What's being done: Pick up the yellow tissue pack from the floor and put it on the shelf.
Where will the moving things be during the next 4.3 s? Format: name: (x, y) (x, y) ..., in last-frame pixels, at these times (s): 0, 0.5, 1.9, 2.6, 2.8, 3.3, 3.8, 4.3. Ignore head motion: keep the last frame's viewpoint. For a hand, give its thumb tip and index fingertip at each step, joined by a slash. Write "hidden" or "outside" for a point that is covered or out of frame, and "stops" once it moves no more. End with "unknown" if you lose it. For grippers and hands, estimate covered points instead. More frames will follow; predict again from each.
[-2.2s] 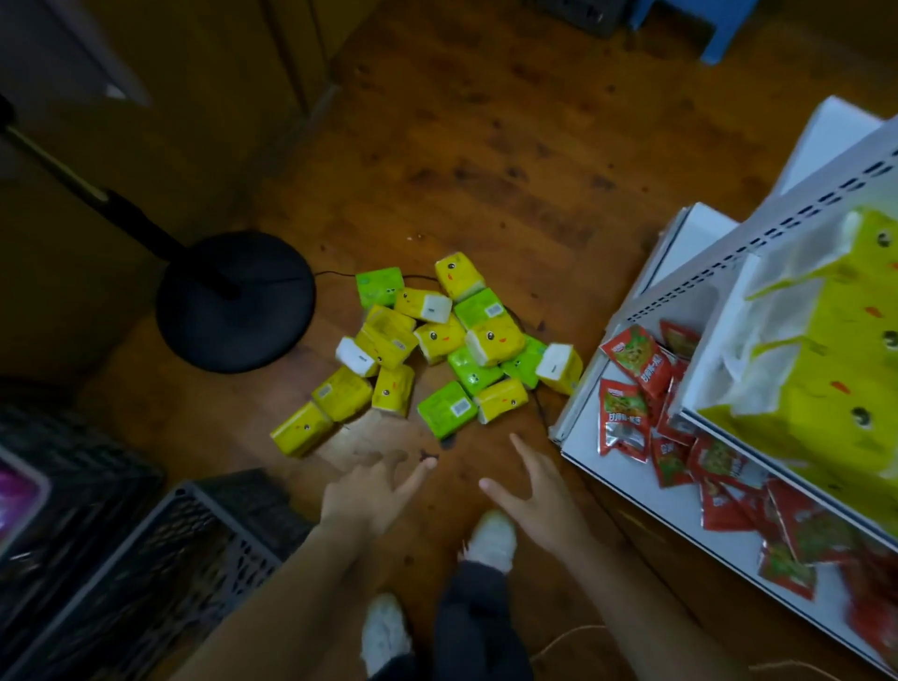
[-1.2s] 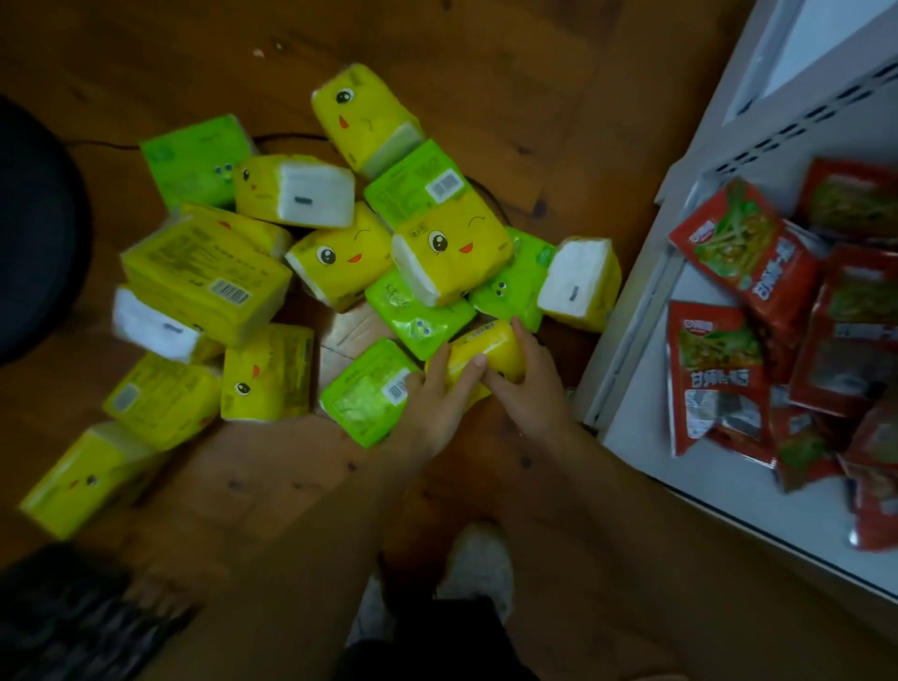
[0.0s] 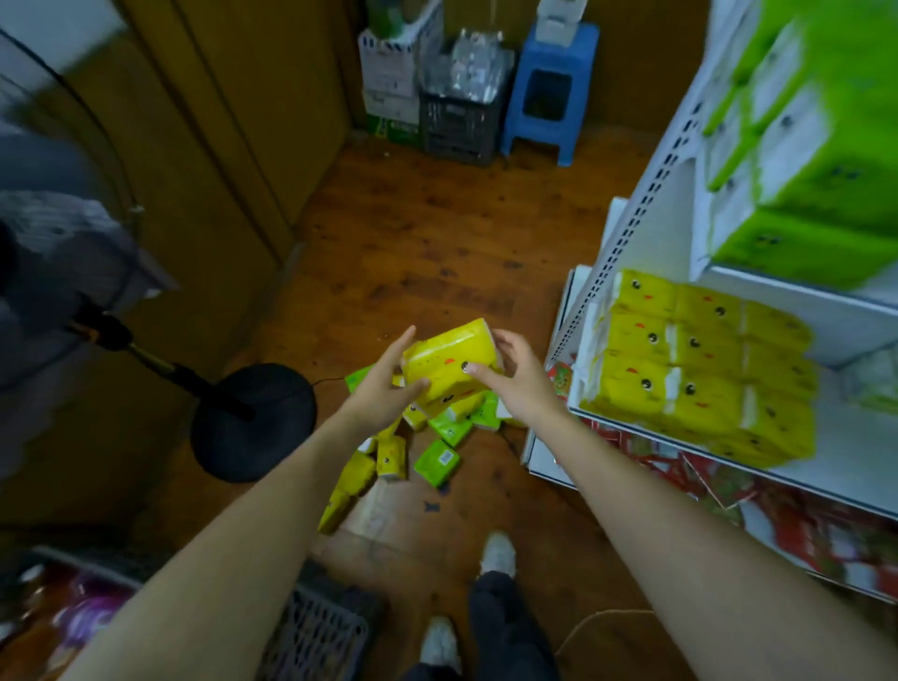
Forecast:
yellow tissue pack: (452, 364) (542, 382) outside outside outside outside (868, 431) (829, 389)
left hand: (427, 379)/(411, 326) (538, 413)/(510, 356) outside outside outside outside/(879, 433) (876, 436)/(830, 392) (863, 418)/(823, 368)
right hand: (465, 367)/(487, 333) (549, 366)/(559, 326) outside outside outside outside (848, 445)/(855, 424) (805, 402)/(825, 382)

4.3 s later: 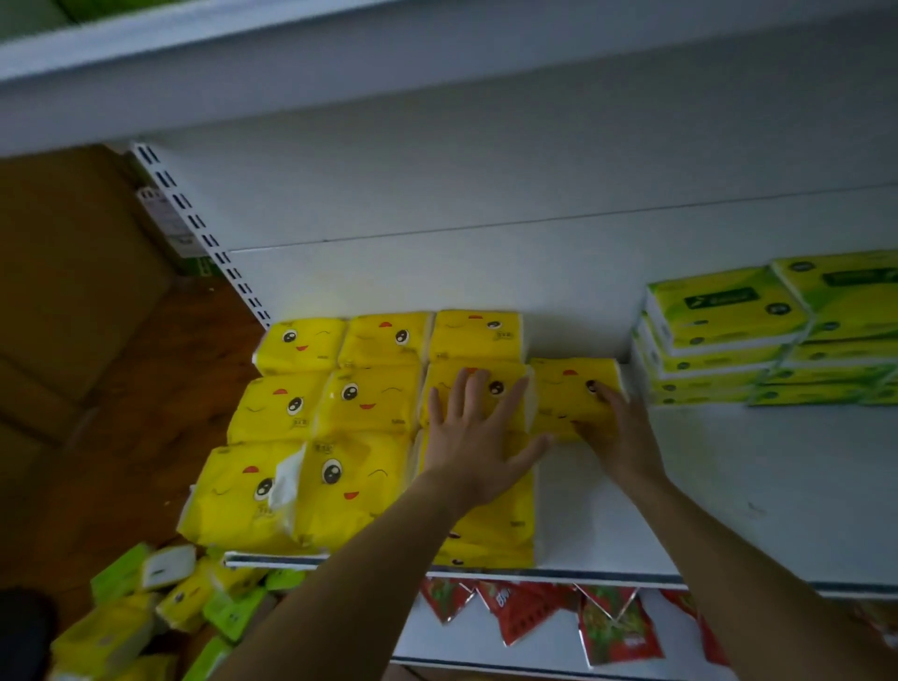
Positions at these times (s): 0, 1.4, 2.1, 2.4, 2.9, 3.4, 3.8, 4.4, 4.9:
yellow tissue pack: (577, 396) (564, 377) stops
yellow tissue pack: (104, 636) (104, 636) (104, 636) (104, 636) (104, 636) (84, 646) outside outside hidden
left hand: (552, 436)/(525, 368) outside/(3, 547) outside outside (28, 652)/(13, 631) (45, 641)/(42, 650) outside outside unknown
right hand: (574, 424)/(594, 385) (315, 503)/(331, 422) outside outside/(7, 578) (47, 677)/(102, 610) (63, 653)/(120, 597) outside outside unknown

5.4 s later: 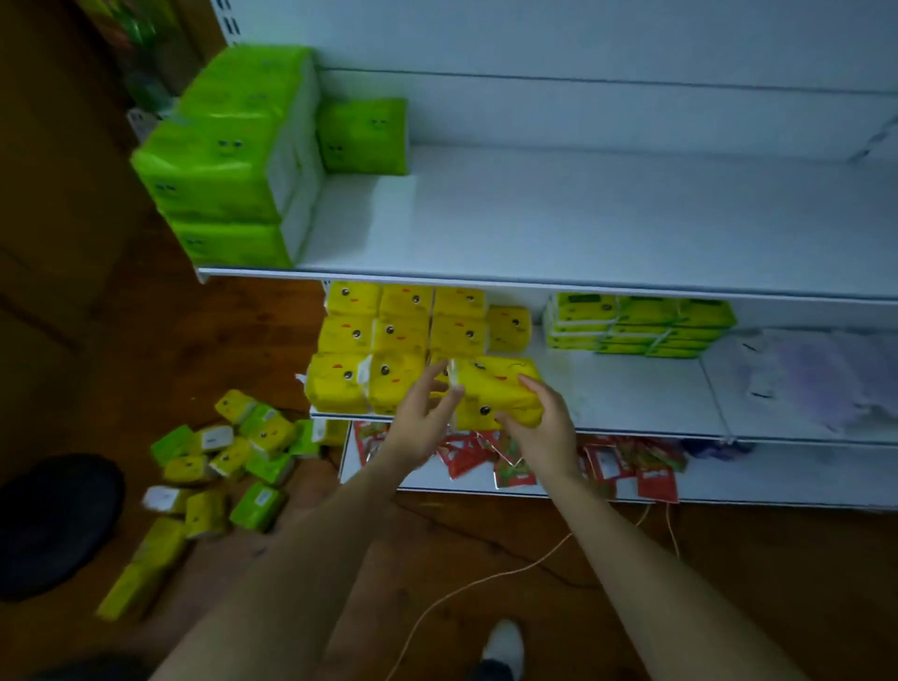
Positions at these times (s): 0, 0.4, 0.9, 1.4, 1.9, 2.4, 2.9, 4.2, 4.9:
yellow tissue pack: (495, 392) (531, 349) (522, 318) (514, 317) stops
yellow tissue pack: (205, 513) (205, 513) (205, 513) (205, 513) (205, 513) (205, 513) (205, 513) (202, 514) (110, 484)
left hand: (460, 390)/(450, 364) (468, 371)/(457, 353) (471, 356)/(464, 332) (480, 346)/(469, 337) (474, 354)/(465, 333) (392, 394)/(375, 370) (100, 542)/(83, 523) (190, 524)/(180, 527) (73, 495)/(71, 487)
right hand: (494, 409)/(514, 374) (530, 362)/(548, 339) (525, 322)/(543, 306) (512, 328)/(531, 314) (508, 335)/(534, 308) (433, 387)/(441, 344) (169, 522)/(179, 470) (183, 516)/(195, 490) (105, 481)/(116, 458)

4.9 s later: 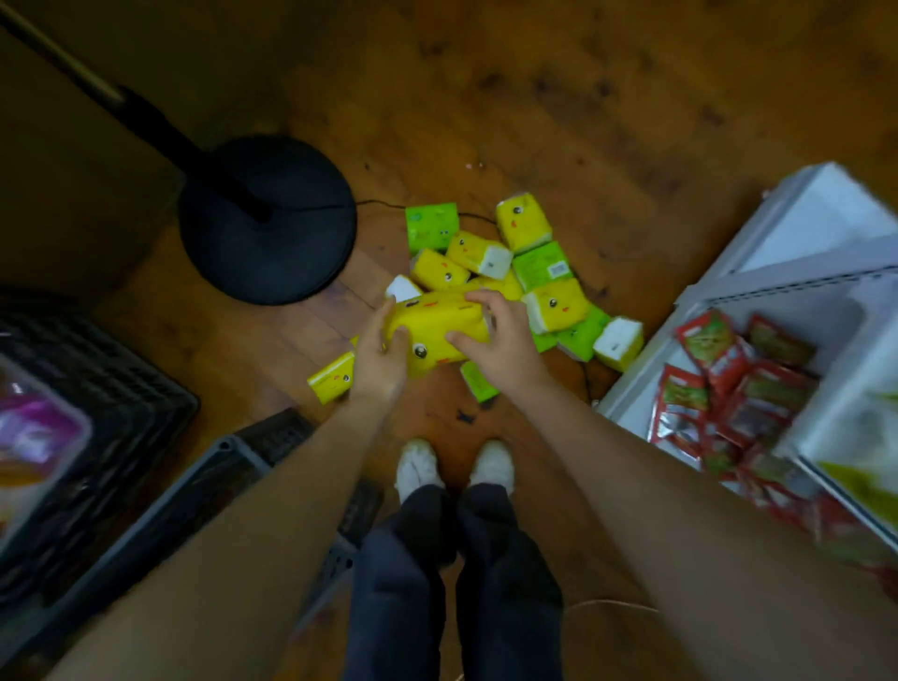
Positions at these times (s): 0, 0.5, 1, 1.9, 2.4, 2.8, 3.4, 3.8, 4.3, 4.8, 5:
yellow tissue pack: (438, 330) (706, 506) hidden outside outside outside outside stops
left hand: (399, 329)/(389, 300) (599, 514)/(525, 384) unknown
right hand: (449, 338)/(466, 300) (866, 567)/(836, 464) unknown

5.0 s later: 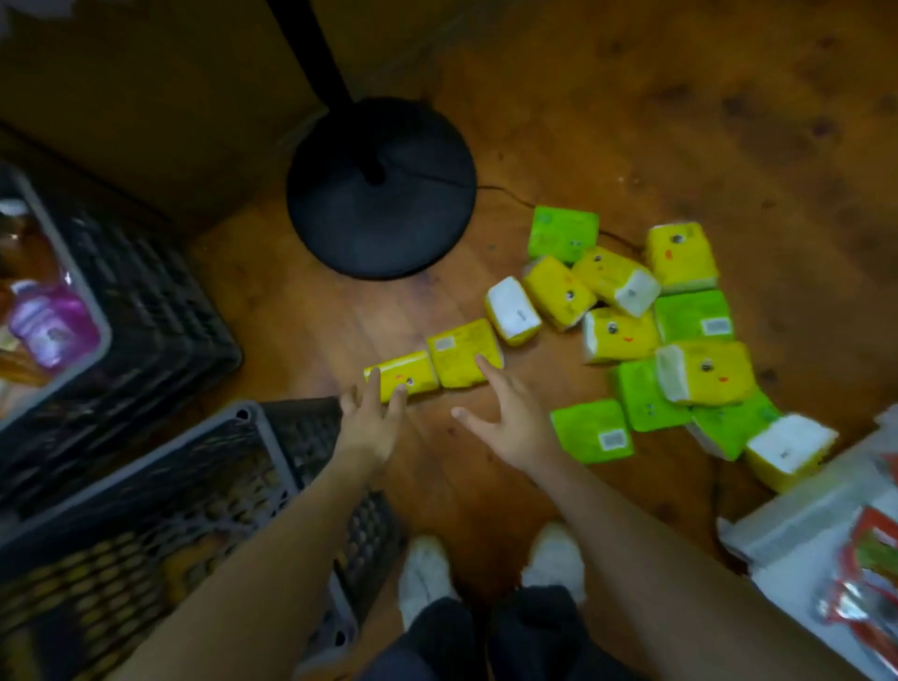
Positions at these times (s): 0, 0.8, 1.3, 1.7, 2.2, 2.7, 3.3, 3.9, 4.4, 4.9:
right hand: (447, 410)/(477, 359) (409, 376)/(426, 339) unknown

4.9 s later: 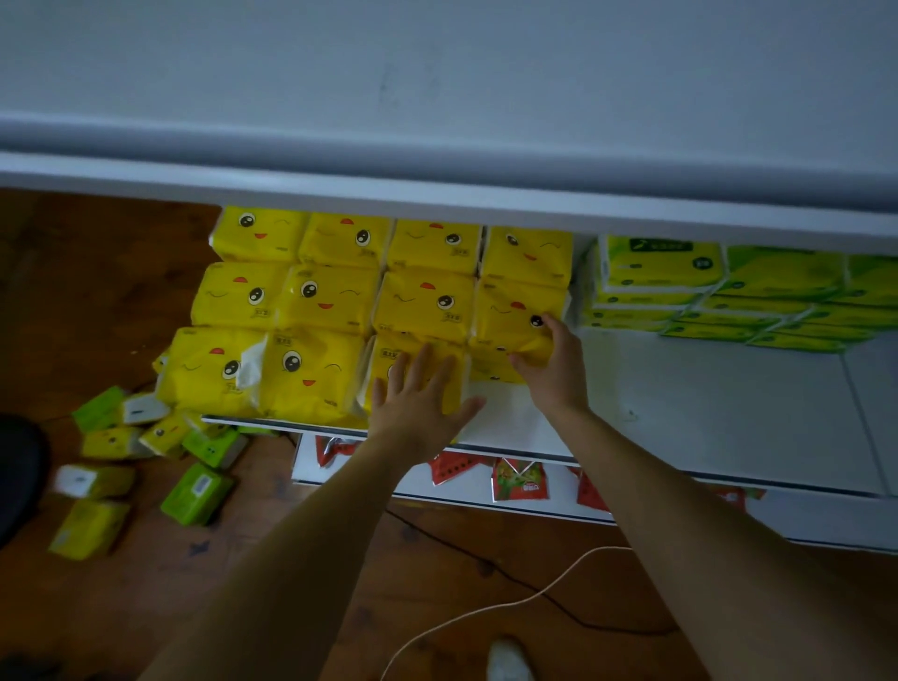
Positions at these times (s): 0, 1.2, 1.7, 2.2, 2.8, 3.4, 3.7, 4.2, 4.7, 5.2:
yellow tissue pack: (88, 529) (88, 529) (88, 529) (88, 529) (81, 525) outside outside hidden hidden outside
left hand: (479, 395)/(449, 347) outside outside outside (81, 527)/(80, 531) outside outside unknown
right hand: (510, 348)/(543, 309) (10, 601)/(44, 490) outside outside (93, 540)/(93, 509) outside outside unknown

